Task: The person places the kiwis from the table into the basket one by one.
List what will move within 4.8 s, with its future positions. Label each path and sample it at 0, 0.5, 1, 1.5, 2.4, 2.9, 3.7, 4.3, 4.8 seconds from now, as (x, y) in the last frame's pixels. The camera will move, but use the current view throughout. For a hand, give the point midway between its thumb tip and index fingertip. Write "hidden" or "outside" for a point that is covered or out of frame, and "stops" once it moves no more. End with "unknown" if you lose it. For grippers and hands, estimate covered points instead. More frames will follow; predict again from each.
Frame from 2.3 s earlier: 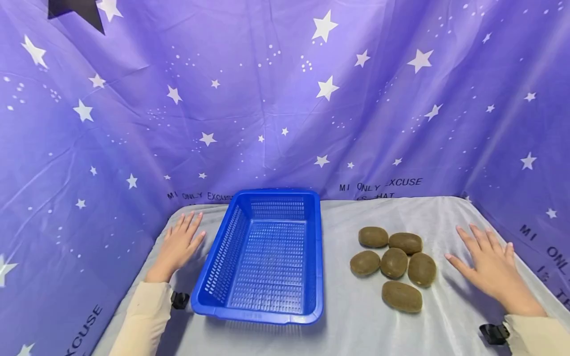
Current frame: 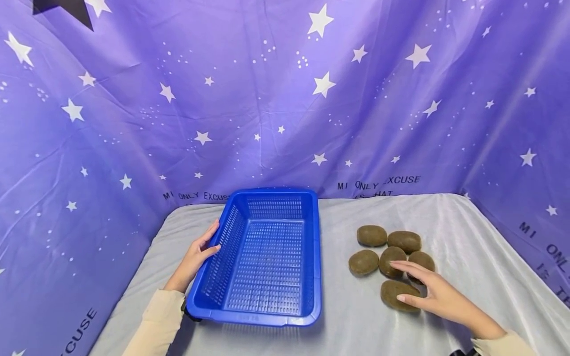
brown kiwi: (399, 295) (401, 294) (400, 294) (398, 293) (378, 275) (358, 261) (331, 251) (306, 250) (295, 249)
right hand: (401, 281) (399, 295) (402, 295) (400, 294) (380, 275) (361, 261) (332, 252) (306, 250) (296, 250)

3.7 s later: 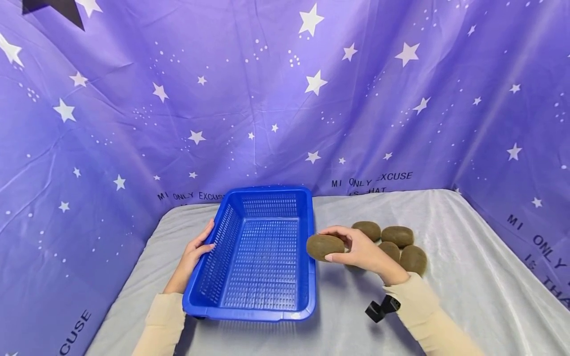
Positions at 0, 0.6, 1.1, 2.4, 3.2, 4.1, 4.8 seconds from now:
brown kiwi: (325, 247) (301, 247) (290, 246) (265, 260) stops
right hand: (326, 247) (301, 246) (291, 247) (298, 249) (347, 254) (402, 250) (420, 252)

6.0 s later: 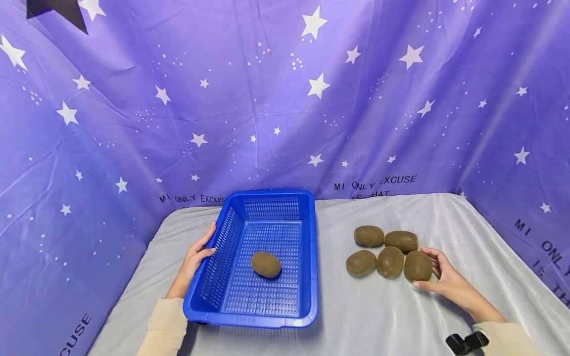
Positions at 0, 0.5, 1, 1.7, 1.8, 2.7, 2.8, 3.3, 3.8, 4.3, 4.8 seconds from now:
brown kiwi: (418, 267) (417, 266) (416, 266) (410, 261) (407, 259) (366, 248) (360, 245) (343, 242) (328, 243) (311, 246) (302, 250)
right hand: (424, 267) (424, 267) (424, 266) (418, 261) (416, 260) (371, 246) (366, 244) (348, 241) (333, 239) (313, 242) (306, 244)

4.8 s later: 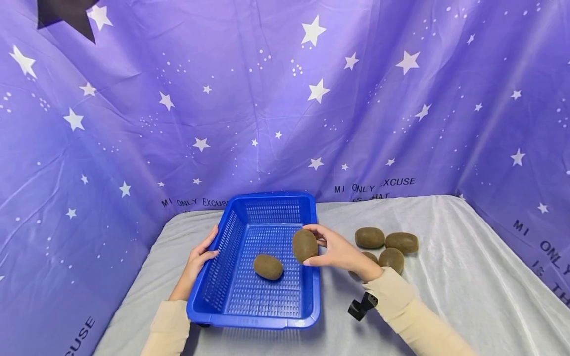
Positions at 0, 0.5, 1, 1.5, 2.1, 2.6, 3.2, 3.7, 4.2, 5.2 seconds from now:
brown kiwi: (305, 246) (302, 249) (302, 250) (292, 270) stops
right hand: (307, 245) (304, 248) (304, 249) (307, 248) (326, 251) (352, 252) (384, 246) (400, 239) (408, 234) (408, 240)

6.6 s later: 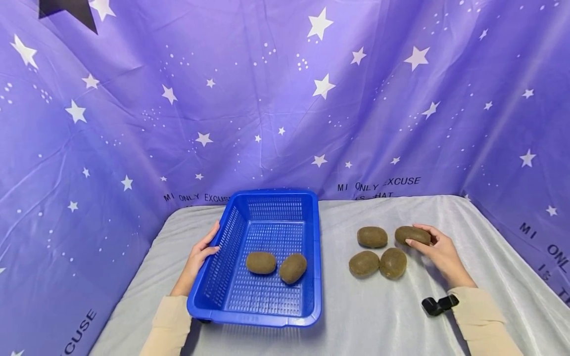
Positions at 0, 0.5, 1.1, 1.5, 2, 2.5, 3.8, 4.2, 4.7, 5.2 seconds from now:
brown kiwi: (412, 236) (405, 232) (387, 234) (375, 238) (360, 240) (347, 243) (314, 245) (309, 245) (307, 247) (289, 294)
right hand: (417, 234) (409, 230) (391, 231) (378, 235) (364, 238) (349, 240) (315, 243) (309, 243) (306, 245) (311, 245)

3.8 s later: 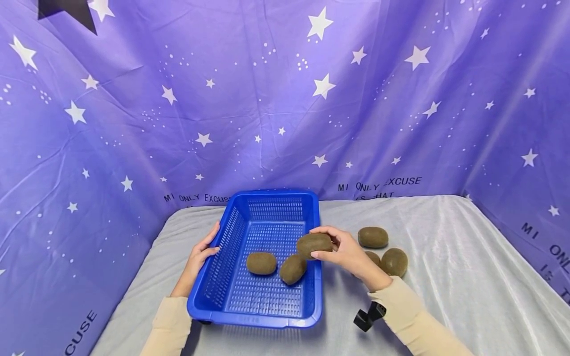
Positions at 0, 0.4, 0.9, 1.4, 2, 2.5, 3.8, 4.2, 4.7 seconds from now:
brown kiwi: (314, 246) (309, 246) (307, 248) (289, 295) stops
right hand: (315, 244) (309, 244) (306, 246) (312, 246) (335, 249) (356, 253) (396, 251) (393, 256) (395, 261)

